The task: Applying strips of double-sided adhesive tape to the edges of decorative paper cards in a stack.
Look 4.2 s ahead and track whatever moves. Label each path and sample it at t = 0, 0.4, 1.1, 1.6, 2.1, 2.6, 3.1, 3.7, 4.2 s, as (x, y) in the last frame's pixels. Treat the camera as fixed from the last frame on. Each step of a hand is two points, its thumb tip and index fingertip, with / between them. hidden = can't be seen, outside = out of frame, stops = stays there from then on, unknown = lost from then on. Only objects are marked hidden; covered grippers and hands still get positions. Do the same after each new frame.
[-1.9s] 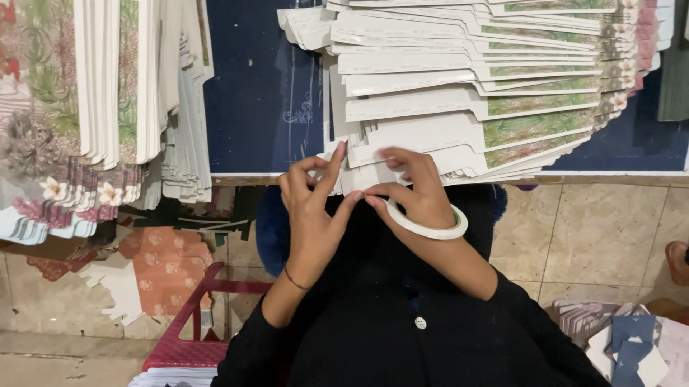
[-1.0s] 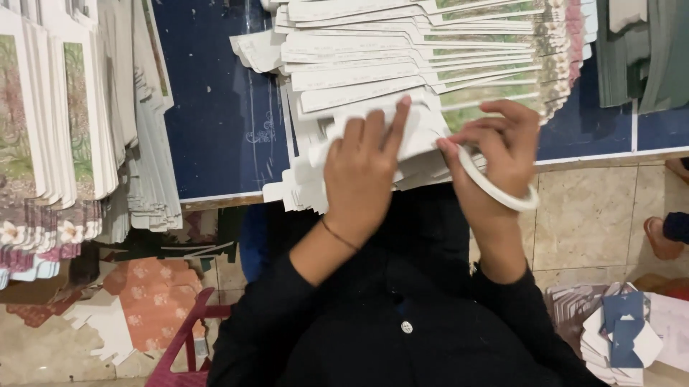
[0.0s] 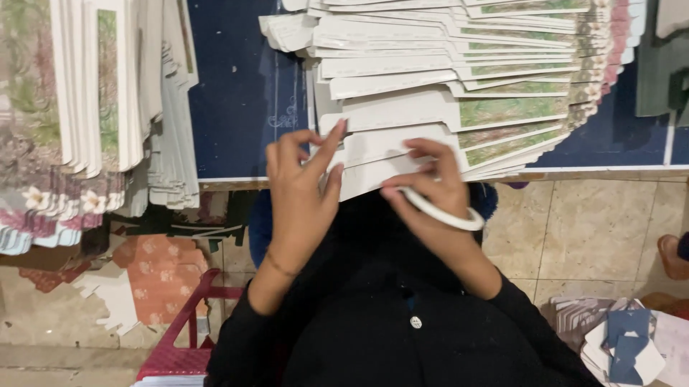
white double-sided tape roll: (441, 209) (406, 216) (510, 187) (528, 194) (486, 188) (419, 213) (448, 209) (531, 193) (509, 168)
fanned stack of floral paper cards: (458, 70) (458, 70) (458, 70) (475, 45) (459, 67) (459, 67) (459, 67) (459, 67) (458, 52)
left hand: (336, 169)/(344, 124) (341, 192)/(322, 147) (394, 176)/(372, 104) (394, 87)/(450, 77) (416, 162)/(431, 144) (337, 186)/(332, 138) (345, 194)/(325, 148) (442, 182)/(454, 127) (403, 114)/(443, 88)
right hand: (385, 185)/(388, 182) (350, 193)/(352, 192) (451, 151)/(468, 153) (480, 129)/(492, 132) (437, 148)/(441, 148) (361, 196)/(366, 193) (390, 180)/(402, 178) (469, 149)/(482, 150) (459, 130)/(468, 132)

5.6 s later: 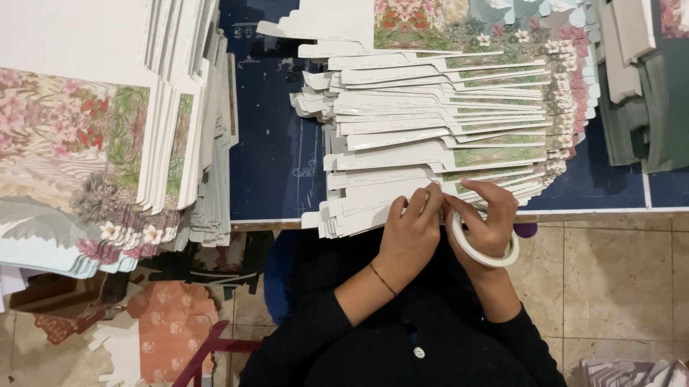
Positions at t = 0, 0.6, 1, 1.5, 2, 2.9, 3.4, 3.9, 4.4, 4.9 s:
white double-sided tape roll: (484, 236) (451, 248) (396, 244) (421, 239) (447, 221) (456, 158) (411, 243) (407, 249) (488, 216) (494, 209)
fanned stack of floral paper cards: (448, 118) (448, 118) (448, 118) (448, 118) (444, 123) (439, 100) (439, 118) (439, 118) (439, 118) (446, 115)
left hand: (433, 205)/(436, 199) (326, 215)/(324, 177) (328, 222)/(315, 185) (336, 217)/(318, 179) (335, 212)/(321, 168) (350, 210)/(320, 180) (335, 220)/(315, 179) (343, 222)/(318, 181) (369, 217)/(360, 167) (401, 150)/(424, 127)
right hand: (449, 195)/(447, 196) (408, 219)/(409, 213) (348, 226)/(348, 223) (369, 212)/(372, 201) (402, 187)/(403, 175) (419, 122)/(425, 97) (352, 228)/(351, 223) (355, 218)/(360, 222) (439, 195)/(450, 193) (454, 170)/(457, 173)

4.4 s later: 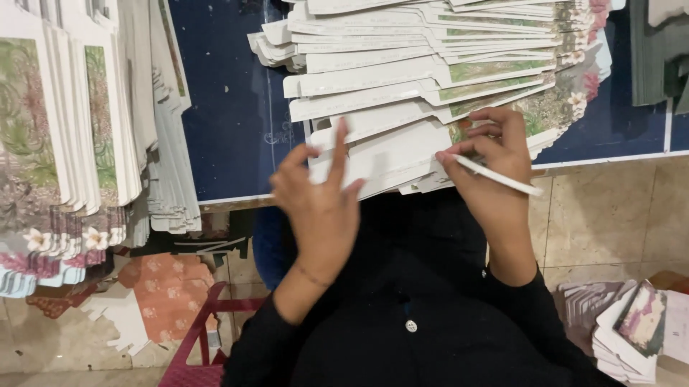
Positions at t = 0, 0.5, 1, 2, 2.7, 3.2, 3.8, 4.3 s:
white double-sided tape roll: (496, 175) (506, 169) (492, 188) (454, 199) (519, 178) (495, 176) (427, 213) (410, 222)
left hand: (359, 182)/(345, 127) (393, 99)/(423, 70) (421, 157)/(433, 138) (330, 192)/(303, 146) (401, 123)/(437, 88) (405, 163)/(425, 142) (323, 188)/(315, 139) (331, 200)/(299, 149)
right hand: (439, 152)/(452, 149) (458, 123)/(462, 126) (440, 144)/(445, 144) (396, 170)/(404, 165) (457, 128)/(471, 131) (443, 136)/(448, 133) (366, 194)/(370, 190) (349, 194)/(356, 177)

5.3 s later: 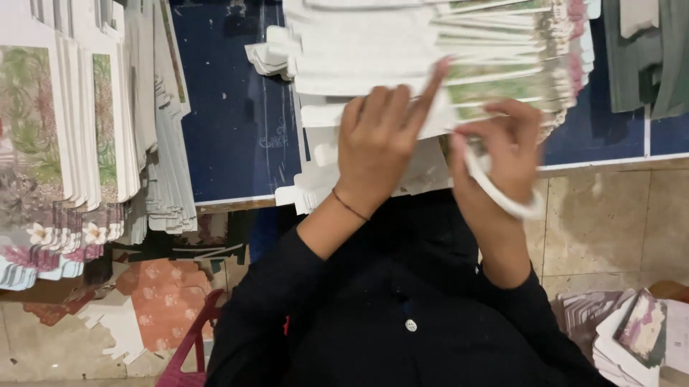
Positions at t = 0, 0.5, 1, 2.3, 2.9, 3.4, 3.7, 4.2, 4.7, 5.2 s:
white double-sided tape roll: (504, 184) (474, 189) (394, 215) (509, 191) (477, 176) (469, 190) (432, 181) (427, 174) (520, 72) (428, 158)
fanned stack of floral paper cards: (447, 52) (428, 71) (428, 71) (449, 54) (429, 65) (429, 65) (429, 65) (427, 66) outside (426, 59)
left hand: (400, 87)/(441, 67) (408, 160)/(421, 140) (316, 197)/(304, 150) (417, 93)/(446, 77) (393, 159)/(408, 144) (357, 157)/(374, 136) (307, 166)/(298, 124) (318, 153)/(301, 112) (317, 177)/(305, 140) (312, 199)/(288, 163)
right hand: (461, 132)/(457, 133) (428, 150)/(430, 148) (336, 201)/(340, 198) (463, 134)/(463, 132) (427, 140)/(432, 140) (424, 151)/(429, 145) (372, 156)/(379, 137) (375, 145)/(367, 128) outside (373, 139)/(374, 108)

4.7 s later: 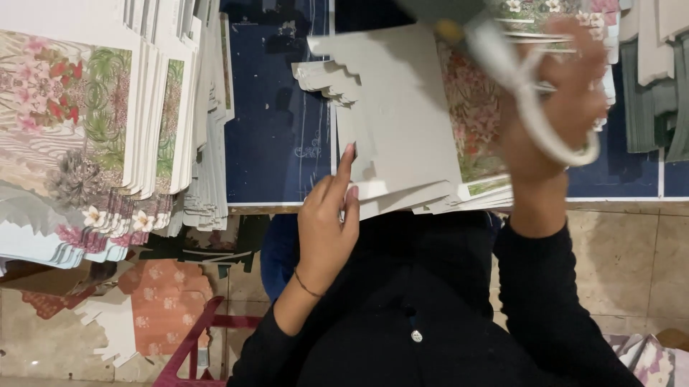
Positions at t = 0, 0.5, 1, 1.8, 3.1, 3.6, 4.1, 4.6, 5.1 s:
white double-sided tape roll: (557, 108) (458, 180) (415, 226) (505, 201) (445, 233) (426, 236) (506, 211) (551, 201) (513, 202)
fanned stack of floral paper cards: (506, 32) (459, 89) (461, 100) (461, 100) (461, 100) (461, 100) (461, 100) (468, 96) (466, 94)
left hand: (352, 188)/(347, 152) (344, 209)/(328, 172) (343, 204)/(316, 160) (385, 199)/(376, 144) (356, 195)/(367, 157) (353, 215)/(337, 169) (417, 204)/(433, 157) (440, 161)/(467, 129) (422, 160)/(450, 146)
right hand: (508, 38)/(563, 22) (405, 158)/(411, 129) (360, 209)/(361, 208) (454, 175)/(467, 174) (395, 209)/(399, 205) (371, 212)/(379, 196) (455, 181)/(468, 179) (484, 155)/(502, 161) (462, 163)/(474, 159)

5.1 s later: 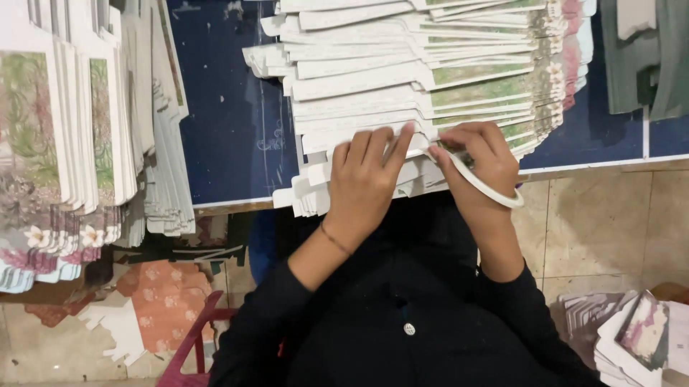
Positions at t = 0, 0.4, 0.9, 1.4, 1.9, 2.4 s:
white double-sided tape roll: (484, 180) (468, 200) (393, 220) (448, 203) (507, 192) (491, 172)
left hand: (387, 143)/(413, 125) (406, 166)/(417, 145) (317, 200)/(307, 156) (324, 208)/(301, 162) (426, 194)/(432, 135) (380, 105)/(431, 80)
right hand: (429, 143)/(441, 137) (423, 159)/(427, 162) (337, 205)/(340, 203) (394, 181)/(404, 182) (439, 155)/(458, 155) (440, 138)/(447, 134)

